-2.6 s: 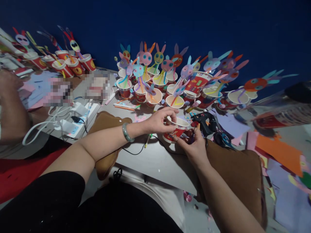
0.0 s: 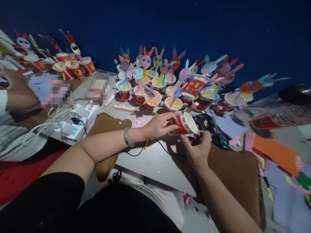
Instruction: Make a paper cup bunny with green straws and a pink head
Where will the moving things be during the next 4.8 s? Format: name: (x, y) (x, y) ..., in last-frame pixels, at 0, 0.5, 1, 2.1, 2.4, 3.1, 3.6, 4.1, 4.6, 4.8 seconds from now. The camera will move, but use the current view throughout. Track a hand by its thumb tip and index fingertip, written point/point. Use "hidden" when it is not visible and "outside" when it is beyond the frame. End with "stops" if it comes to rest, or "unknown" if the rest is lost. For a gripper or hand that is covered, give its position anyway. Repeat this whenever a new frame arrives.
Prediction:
red paper cup: (185, 124) (185, 122) (184, 124) (179, 128) (178, 128) (176, 130) stops
small purple-handled snips: (196, 139) (198, 141) (197, 140) (208, 145) (198, 142) (191, 142) (189, 142) (187, 143) stops
left hand: (179, 127)/(176, 125) (180, 132)/(184, 119) (175, 131)/(185, 117) (176, 140)/(180, 119) (173, 140)/(176, 122) (171, 142)/(178, 125) (171, 143)/(176, 124) (172, 144)/(177, 125) (172, 143)/(177, 125) (171, 142)/(177, 125)
right hand: (179, 134)/(193, 134) (181, 134)/(201, 132) (187, 134)/(188, 132) (195, 139)/(197, 132) (184, 138)/(190, 131) (179, 137)/(180, 135) (179, 138)/(179, 138) stops

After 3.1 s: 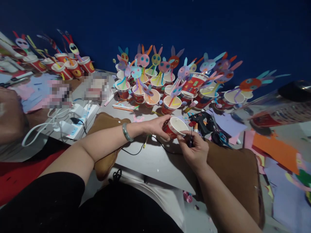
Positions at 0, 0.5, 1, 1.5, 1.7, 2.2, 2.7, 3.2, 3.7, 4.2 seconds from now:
small purple-handled snips: (190, 140) (188, 140) (186, 141) (185, 141) (185, 141) (184, 140) (185, 139) (186, 138) (185, 138) (181, 135)
left hand: (170, 141)/(177, 123) (170, 141)/(175, 123) (171, 143)/(176, 124) (171, 141)/(176, 123) (170, 140)/(176, 123) (168, 140)/(176, 124) (171, 139)/(177, 118) (171, 132)/(178, 124) (173, 134)/(173, 135) (172, 128)/(171, 129)

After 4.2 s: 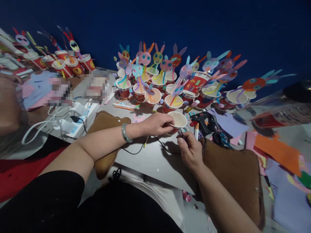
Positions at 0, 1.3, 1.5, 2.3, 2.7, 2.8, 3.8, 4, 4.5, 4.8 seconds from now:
small purple-handled snips: (182, 135) (178, 132) (178, 132) (178, 132) (177, 132) (177, 133) (178, 136) (177, 139) (178, 145) (179, 150)
left hand: (173, 128)/(172, 129) (172, 127)/(169, 127) (174, 127)/(169, 127) (173, 129)/(169, 128) (173, 130)/(168, 129) (173, 130)/(169, 129) (177, 133)/(177, 113) (175, 134)/(178, 113) (175, 133)/(178, 113) (175, 136)/(178, 113)
right hand: (177, 137)/(178, 139) (176, 132)/(177, 142) (176, 133)/(178, 141) (174, 134)/(178, 141) (173, 134)/(179, 142) (173, 134)/(178, 142) (178, 135)/(177, 144) stops

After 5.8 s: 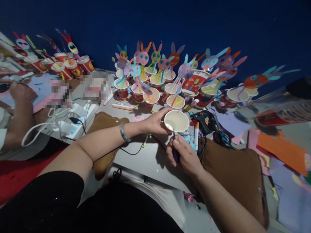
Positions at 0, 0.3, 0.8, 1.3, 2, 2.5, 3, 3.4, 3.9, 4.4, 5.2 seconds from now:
small purple-handled snips: (175, 150) (174, 150) (174, 150) (175, 150) (171, 144) (171, 147) stops
right hand: (172, 139)/(172, 147) (172, 139)/(171, 147) (172, 138)/(172, 146) (173, 137)/(173, 146) (168, 143)/(169, 151) (164, 149)/(168, 152) stops

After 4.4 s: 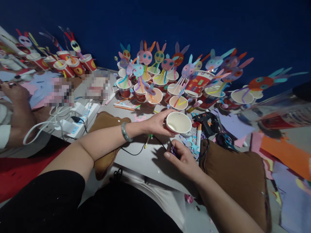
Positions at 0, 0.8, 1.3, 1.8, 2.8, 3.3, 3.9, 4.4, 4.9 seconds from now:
red paper cup: (178, 124) (178, 124) (178, 124) (179, 124) (179, 124) (179, 126) (179, 129) (179, 130) (174, 130)
small purple-handled snips: (173, 150) (173, 150) (173, 150) (173, 150) (176, 150) (192, 145) (192, 141) (191, 137) (190, 137)
left hand: (175, 136)/(181, 115) (175, 137)/(182, 116) (175, 137)/(181, 116) (175, 137)/(182, 116) (175, 138)/(181, 116) (176, 139)/(182, 117) (176, 145)/(184, 118) (178, 131)/(176, 131) (178, 129)/(168, 130)
right hand: (165, 151)/(169, 152) (164, 151)/(169, 152) (164, 151)/(169, 153) (164, 151)/(169, 153) (165, 150)/(172, 153) (180, 139)/(193, 136) (174, 139)/(185, 125) (179, 135)/(185, 128) (183, 137)/(184, 133)

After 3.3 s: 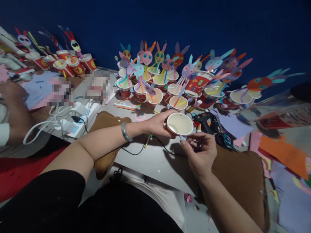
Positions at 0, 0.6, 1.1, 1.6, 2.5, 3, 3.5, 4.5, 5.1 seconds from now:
red paper cup: (179, 126) (179, 129) (179, 130) (175, 130) (171, 130) (173, 129) stops
small purple-handled snips: (192, 145) (193, 140) (192, 137) (190, 136) (186, 139) (187, 141) stops
left hand: (177, 138)/(182, 116) (176, 144)/(185, 118) (179, 130)/(176, 131) (179, 129)/(169, 130) (172, 133)/(167, 133) (173, 135)/(171, 138) stops
right hand: (181, 139)/(193, 136) (174, 138)/(186, 125) (179, 135)/(185, 128) (183, 137)/(184, 133) (180, 140)/(180, 134) (181, 144)/(181, 137) (182, 144)/(183, 141) stops

